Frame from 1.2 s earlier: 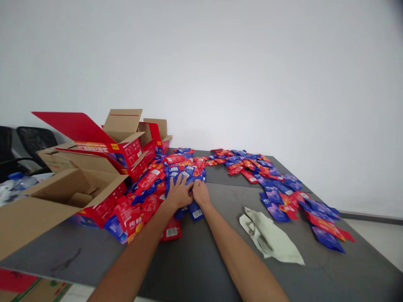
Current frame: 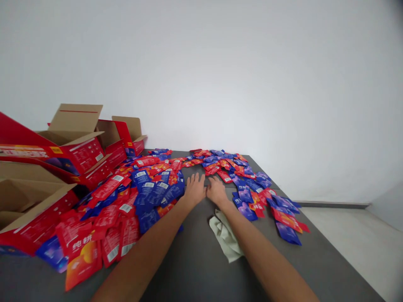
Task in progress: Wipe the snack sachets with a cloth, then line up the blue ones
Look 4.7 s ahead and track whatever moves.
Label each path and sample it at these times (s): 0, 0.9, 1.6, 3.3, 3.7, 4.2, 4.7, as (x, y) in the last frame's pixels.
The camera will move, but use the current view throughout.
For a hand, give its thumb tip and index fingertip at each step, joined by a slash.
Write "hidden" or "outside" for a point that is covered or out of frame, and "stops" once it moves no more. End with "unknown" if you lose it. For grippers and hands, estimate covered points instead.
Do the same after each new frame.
pale green cloth: (226, 237) (226, 237) (226, 237) (227, 238) (212, 207) (215, 212) (217, 213)
left hand: (205, 188)/(204, 175) (208, 161)/(204, 156) (210, 174)/(207, 170) (203, 194)/(203, 199) (205, 206)/(205, 193) (204, 207)/(205, 189) (204, 209)/(207, 192)
right hand: (210, 186)/(208, 180) (210, 161)/(213, 157) (211, 174)/(212, 172) (220, 230)/(215, 215) (210, 195)/(207, 187) (203, 206)/(199, 195) (202, 207)/(195, 201)

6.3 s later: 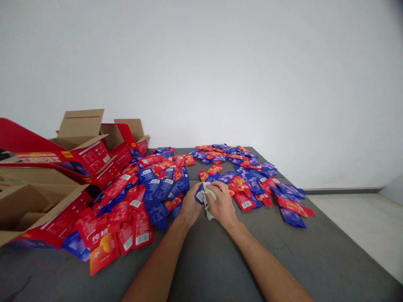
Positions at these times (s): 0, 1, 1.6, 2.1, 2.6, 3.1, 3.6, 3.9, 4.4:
pale green cloth: (209, 201) (231, 219) (231, 219) (219, 213) (216, 208) (215, 208) (208, 205) (209, 204) (212, 212)
blue snack sachet: (202, 193) (168, 182) (165, 188) stops
left hand: (200, 184)/(206, 182) (175, 184)/(175, 178) (205, 198)/(207, 187) (195, 192)/(198, 189) (205, 204)/(209, 184) (201, 201)/(205, 181) (201, 193)/(202, 182) (204, 184)/(210, 186) (201, 186)/(204, 181)
right hand: (209, 193)/(206, 186) (220, 199)/(217, 197) (216, 200)/(215, 197) (208, 197)/(206, 191) (212, 192)/(209, 186) (206, 197)/(200, 191) (206, 195)/(203, 187) (207, 194)/(204, 186) (201, 203)/(195, 198)

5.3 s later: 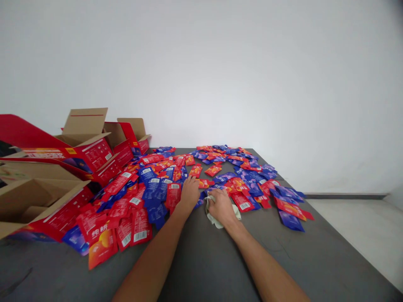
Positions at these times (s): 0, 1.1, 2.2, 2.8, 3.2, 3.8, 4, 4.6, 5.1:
pale green cloth: (219, 214) (218, 211) (213, 204) (206, 206) (203, 207) (209, 207) (208, 216) (223, 219) (224, 219)
red snack sachet: (205, 184) (203, 187) (203, 197) (196, 188) (197, 194) (198, 198) (200, 185) (175, 195) (175, 195)
blue snack sachet: (201, 200) (193, 216) stops
left hand: (195, 189)/(199, 182) (197, 187)/(201, 189) (202, 204)/(210, 187) (195, 190)/(191, 177) (199, 187)/(203, 183) (202, 191)/(204, 183) (197, 190)/(200, 180) (203, 196)/(207, 187) (210, 203)/(215, 194)
right hand: (211, 198)/(207, 194) (210, 195)/(207, 189) (215, 188)/(211, 182) (206, 195)/(203, 188) (201, 199)/(197, 191) (209, 192)/(204, 186) (198, 206)/(191, 200) (219, 200)/(216, 196) (217, 200)/(214, 196)

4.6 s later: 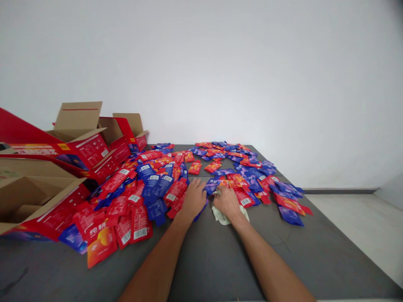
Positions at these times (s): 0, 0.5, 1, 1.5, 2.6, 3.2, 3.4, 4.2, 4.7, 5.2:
pale green cloth: (224, 215) (225, 215) (221, 211) (217, 207) (217, 199) (213, 206) (212, 204) (214, 202) (211, 213) (209, 213)
blue snack sachet: (212, 186) (212, 185) (208, 185) (206, 185) (207, 191) (202, 181) (201, 181) (205, 191) (206, 183) (163, 177)
left hand: (204, 192)/(207, 183) (211, 199)/(216, 191) (204, 191)/(207, 184) (207, 197)/(209, 183) (200, 198)/(210, 183) (200, 190)/(199, 176) (201, 188)/(201, 178) (206, 186)/(207, 178) (204, 187)/(205, 177) (165, 187)/(166, 175)
right hand: (220, 196)/(217, 192) (218, 196)/(215, 193) (215, 192)/(212, 183) (211, 191)/(209, 180) (221, 182)/(218, 176) (209, 191)/(204, 184) (210, 190)/(207, 182) (215, 186)/(212, 179) (204, 196)/(198, 190) (201, 192)/(195, 188)

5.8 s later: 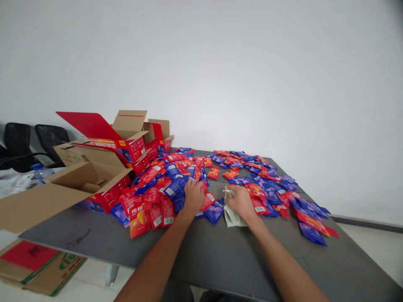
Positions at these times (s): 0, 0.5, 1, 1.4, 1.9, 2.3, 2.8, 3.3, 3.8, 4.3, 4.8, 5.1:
pale green cloth: (232, 213) (244, 211) (243, 212) (240, 210) (241, 210) (239, 204) (236, 206) (231, 205) (235, 206) (235, 213) (236, 216) (237, 217)
red snack sachet: hidden (240, 188) (245, 187) (247, 178) (246, 181) (243, 180) (240, 179) (238, 185) (249, 184) (248, 179) (219, 182) (222, 184)
left hand: (201, 189)/(204, 183) (236, 196)/(234, 191) (234, 192)/(231, 187) (231, 201)/(231, 182) (226, 202)/(231, 183) unknown
right hand: (229, 192)/(226, 188) (244, 194)/(242, 188) (239, 194)/(237, 187) (226, 200)/(220, 195) (226, 200)/(220, 194) (240, 191)/(237, 184) (233, 194)/(231, 187) (229, 195)/(227, 188) (236, 192)/(232, 186) (226, 199)/(221, 193) (238, 198)/(235, 193) (240, 201)/(238, 196)

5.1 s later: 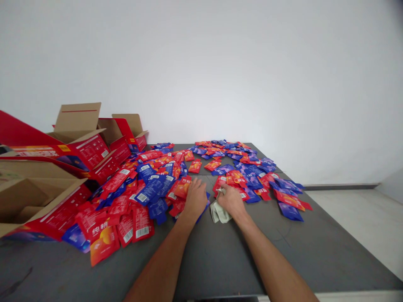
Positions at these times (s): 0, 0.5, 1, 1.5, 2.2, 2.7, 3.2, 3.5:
pale green cloth: (220, 211) (220, 214) (217, 210) (215, 203) (216, 210) (210, 203) (209, 207) (217, 202)
red snack sachet: (220, 185) (216, 185) (213, 184) (210, 182) (211, 179) (206, 182) (210, 180) (209, 191)
right hand: (222, 193)/(220, 188) (219, 199)/(215, 193) (213, 194)/(209, 186) (216, 187)/(212, 181) (208, 193)/(200, 189) (212, 189)/(208, 182) (210, 191)/(204, 185) (219, 186)/(214, 178)

